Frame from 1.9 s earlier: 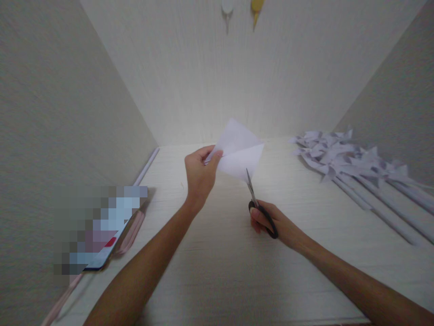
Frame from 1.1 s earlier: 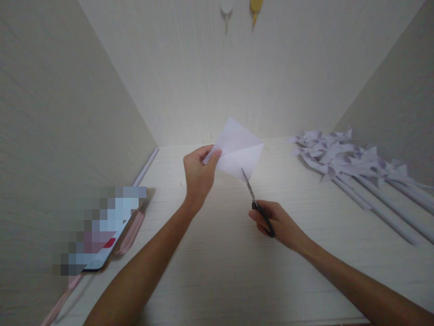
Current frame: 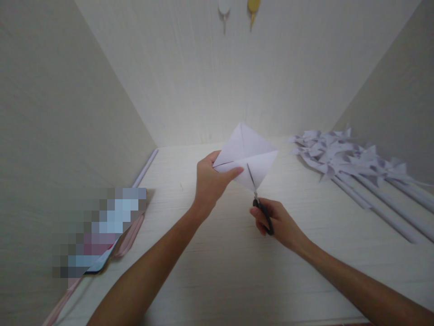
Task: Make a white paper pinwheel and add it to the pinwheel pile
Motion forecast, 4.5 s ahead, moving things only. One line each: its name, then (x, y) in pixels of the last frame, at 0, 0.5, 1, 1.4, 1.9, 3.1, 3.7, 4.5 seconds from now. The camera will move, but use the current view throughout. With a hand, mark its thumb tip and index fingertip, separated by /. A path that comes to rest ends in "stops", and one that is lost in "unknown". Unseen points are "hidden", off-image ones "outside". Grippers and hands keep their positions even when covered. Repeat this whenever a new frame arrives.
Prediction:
white paper square: (245, 158) (247, 157) (214, 142) (218, 142) (232, 152) stops
left hand: (243, 168)/(233, 157) (250, 168)/(245, 163) (219, 151)/(210, 145) (218, 152)/(214, 151) (225, 157)/(219, 146) (227, 161)/(224, 148) stops

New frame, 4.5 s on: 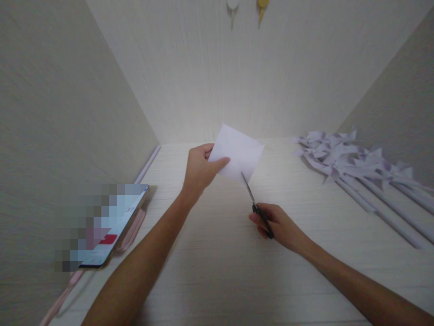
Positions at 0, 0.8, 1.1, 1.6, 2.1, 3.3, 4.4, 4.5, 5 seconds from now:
white paper square: (235, 154) (244, 160) (244, 161) (246, 163) (216, 145) (211, 175) (227, 185) (228, 185) (225, 188)
black-handled scissors: (255, 205) (257, 203) (257, 203) (257, 203) (258, 199) (236, 151) stops
left hand: (229, 160)/(228, 148) (237, 166)/(236, 158) (238, 166)/(236, 158) (238, 168)/(236, 160) (214, 152)/(211, 148) (212, 182)/(211, 178) (223, 189)/(221, 185) (224, 190)/(221, 185) (232, 195)/(229, 186)
right hand: (246, 214)/(260, 226) (248, 211)/(258, 223) (247, 211)/(260, 223) (246, 212)/(259, 223) (253, 210)/(259, 219) (241, 154)/(244, 153) (250, 204)/(239, 194) stops

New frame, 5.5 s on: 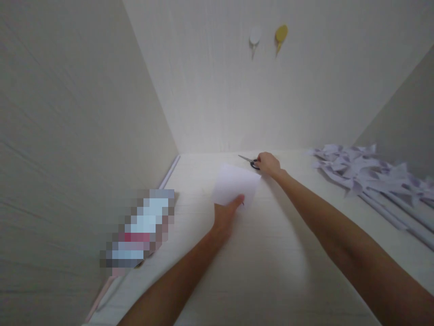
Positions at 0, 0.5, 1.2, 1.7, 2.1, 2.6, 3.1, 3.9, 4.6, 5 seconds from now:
white paper square: (235, 186) (234, 184) (236, 184) (237, 185) (239, 185) (243, 189) (243, 189) (223, 186) (218, 183) (218, 184)
black-handled scissors: (252, 162) (260, 156) (281, 191) (282, 198) (271, 207) (276, 204) (273, 200) (265, 199) (255, 218) (254, 218)
left hand: (243, 195)/(231, 185) (241, 193)/(229, 184) (244, 193)/(232, 184) (245, 194)/(233, 183) (248, 195)/(238, 185) (252, 197)/(242, 188) (252, 198)/(244, 189) (236, 187)/(232, 185) (229, 184)/(225, 183) (231, 185)/(226, 184)
right hand: (255, 162)/(257, 162) (262, 160)/(260, 166) (262, 200)/(262, 200) (259, 207)/(259, 197) (251, 215)/(253, 211) (254, 207)/(258, 207) (253, 206)/(261, 207) (257, 206)/(255, 213) (248, 222)/(263, 236) (248, 222)/(263, 236)

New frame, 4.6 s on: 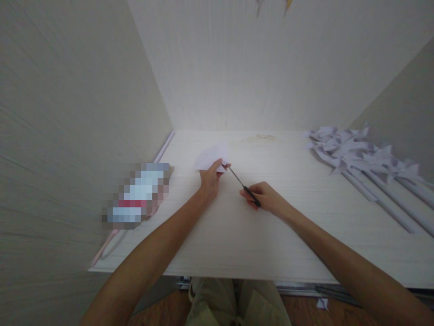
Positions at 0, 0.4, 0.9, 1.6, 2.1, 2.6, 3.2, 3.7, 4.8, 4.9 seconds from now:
white paper square: (212, 158) (212, 158) (213, 158) (241, 160) (245, 160) (244, 164) (233, 156) (237, 157) (234, 160) (227, 156)
black-handled scissors: (244, 187) (244, 187) (244, 187) (268, 167) (280, 163) (284, 162) (265, 170) (269, 169) (269, 168) (265, 167)
left hand: (223, 158)/(218, 157) (224, 160)/(219, 158) (224, 159)/(220, 158) (248, 174)/(244, 169) (236, 166)/(234, 169) (247, 178)/(246, 171) (243, 168)/(240, 168) (246, 170)/(241, 167) (244, 170)/(241, 168) (239, 166)/(236, 165)
right hand: (238, 192)/(251, 204) (238, 193)/(251, 205) (238, 193)/(252, 204) (247, 178)/(257, 182) (259, 170)/(264, 172) (262, 167)/(268, 170) (245, 182)/(251, 181) (247, 179)/(254, 179) (249, 176)/(254, 178) (249, 175)/(251, 179)

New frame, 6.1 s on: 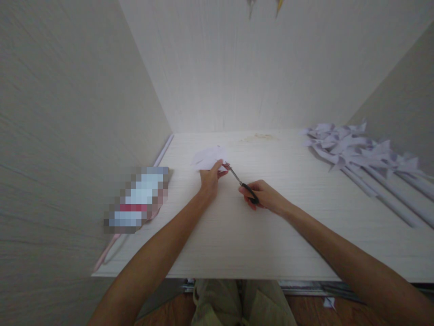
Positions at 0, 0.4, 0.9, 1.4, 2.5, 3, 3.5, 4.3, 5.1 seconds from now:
white paper square: (210, 158) (207, 156) (240, 161) (249, 162) (229, 159) (235, 159) (234, 162) (211, 158) (211, 158)
black-handled scissors: (241, 184) (242, 184) (273, 164) (287, 160) (260, 171) (264, 170) (266, 168) (245, 178) (244, 184)
left hand: (223, 160)/(224, 161) (220, 158)/(220, 159) (247, 176)/(243, 176) (238, 169)/(234, 176) (240, 168)/(237, 166) (245, 171)/(241, 165) (244, 170)/(240, 175) (221, 158)/(221, 158) (222, 159)/(222, 159)
right hand: (236, 189)/(248, 202) (236, 190)/(249, 203) (253, 173)/(261, 174) (263, 166)/(271, 167) (241, 186)/(249, 183) (243, 183)/(252, 181) (245, 179)/(253, 179) (241, 184)/(248, 195) (238, 191)/(252, 199)

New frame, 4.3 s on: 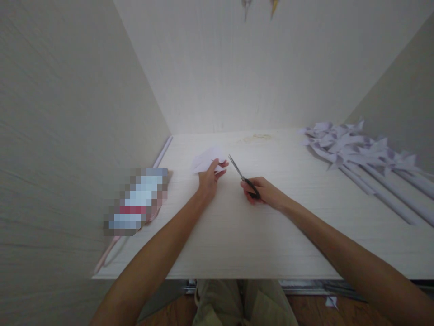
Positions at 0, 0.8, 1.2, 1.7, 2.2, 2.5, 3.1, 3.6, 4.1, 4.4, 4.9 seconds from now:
white paper square: (210, 158) (210, 159) (210, 159) (210, 157) (237, 165) (242, 160) (233, 158) (233, 158) (235, 158) (236, 159) (207, 155)
black-handled scissors: (243, 178) (243, 184) (243, 184) (248, 174) (269, 164) (280, 160) (284, 162) (265, 168) (268, 166) (267, 167) (248, 175)
left hand: (219, 159)/(220, 158) (221, 159)/(220, 160) (221, 159)/(220, 159) (220, 159)/(218, 158) (239, 168)/(237, 170) (233, 166)/(233, 168) (241, 169)/(239, 163) (241, 168)/(239, 164) (244, 170)/(241, 166) (245, 171)/(242, 166) (218, 159)/(214, 156)
right hand: (239, 184)/(247, 195) (237, 191)/(251, 199) (237, 189)/(251, 199) (241, 180)/(250, 192) (248, 177)/(257, 175) (257, 168)/(265, 168) (261, 163)/(266, 168) (244, 181)/(251, 178) (246, 178)/(254, 176) (246, 178)/(255, 177) (242, 177)/(244, 191)

